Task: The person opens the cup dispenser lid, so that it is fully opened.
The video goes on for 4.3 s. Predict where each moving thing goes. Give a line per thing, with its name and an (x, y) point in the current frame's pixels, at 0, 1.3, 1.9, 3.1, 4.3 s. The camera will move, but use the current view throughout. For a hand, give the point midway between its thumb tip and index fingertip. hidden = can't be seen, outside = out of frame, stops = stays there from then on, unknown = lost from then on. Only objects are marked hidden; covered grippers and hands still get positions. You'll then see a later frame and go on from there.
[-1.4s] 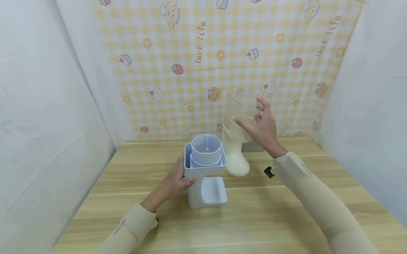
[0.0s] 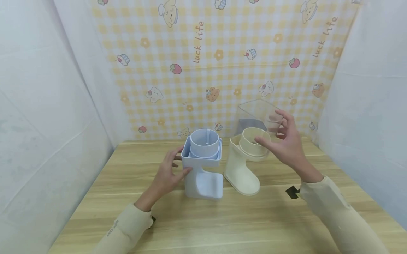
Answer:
light blue cup dispenser base: (202, 164) (205, 152) (210, 150) (215, 144) (222, 137)
cream cup dispenser base: (245, 159) (251, 171) (253, 172) stops
clear plastic dispenser lid: (258, 125) (265, 136) stops
left hand: (185, 159) (191, 146) (200, 141) (205, 135) (214, 125)
right hand: (265, 125) (280, 136) (278, 138) (274, 135) (274, 135)

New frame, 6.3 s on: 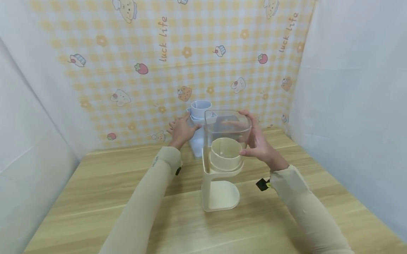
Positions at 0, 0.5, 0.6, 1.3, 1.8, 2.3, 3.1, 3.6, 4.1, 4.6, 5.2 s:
cream cup dispenser base: (222, 174) (220, 176) (220, 177) (217, 184) (212, 190) (212, 190) (212, 190) (212, 190) (203, 197) stops
clear plastic dispenser lid: (226, 139) (222, 141) (222, 141) (217, 146) (216, 146) (213, 147) (211, 150) (207, 153) (204, 154) stops
left hand: (193, 117) (193, 116) (192, 117) (192, 115) (191, 118) (188, 125) (184, 159) (188, 179) (190, 184) stops
right hand: (238, 130) (234, 132) (232, 131) (228, 136) (227, 137) (225, 138) (222, 140) (218, 142) (216, 144) (210, 146) (208, 148)

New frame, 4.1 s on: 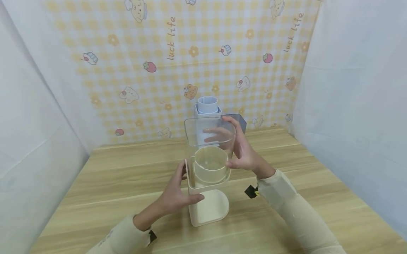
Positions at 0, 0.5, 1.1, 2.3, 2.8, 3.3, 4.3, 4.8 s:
cream cup dispenser base: (209, 186) (207, 186) (207, 185) (204, 188) (203, 188) (202, 188) (200, 185) (200, 185)
right hand: (221, 139) (216, 140) (215, 142) (214, 144) (215, 145) (215, 146) (216, 136) (215, 143)

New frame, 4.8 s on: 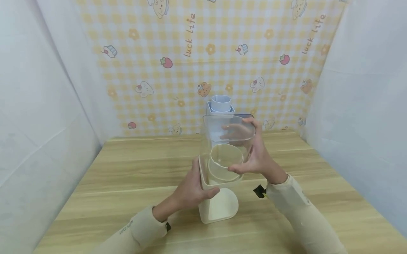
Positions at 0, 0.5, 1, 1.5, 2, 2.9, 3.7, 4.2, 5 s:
right hand: (234, 143) (237, 146) (235, 143) (237, 139) (236, 141) (238, 137) (239, 132) (240, 134) (243, 127)

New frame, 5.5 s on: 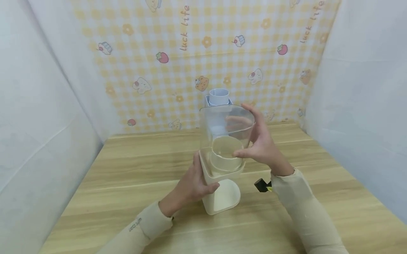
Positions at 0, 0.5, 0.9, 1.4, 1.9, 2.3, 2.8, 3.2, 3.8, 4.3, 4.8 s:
cream cup dispenser base: (222, 175) (222, 174) (221, 170) (219, 164) (216, 159) (213, 156) (215, 153) (217, 151) (222, 148) (224, 143) (226, 140)
clear plastic dispenser lid: (226, 137) (244, 128) (272, 118) (285, 134) (281, 146) (276, 152) (270, 154) (264, 158) (259, 158) (257, 154) (254, 148)
left hand: (212, 167) (211, 165) (206, 159) (202, 157) (195, 154) (194, 148) (202, 142) (209, 139) (214, 134) (215, 131) (217, 129)
right hand: (236, 128) (261, 120) (289, 115) (303, 127) (294, 141) (286, 147) (281, 151) (273, 154) (267, 152) (263, 150) (261, 142)

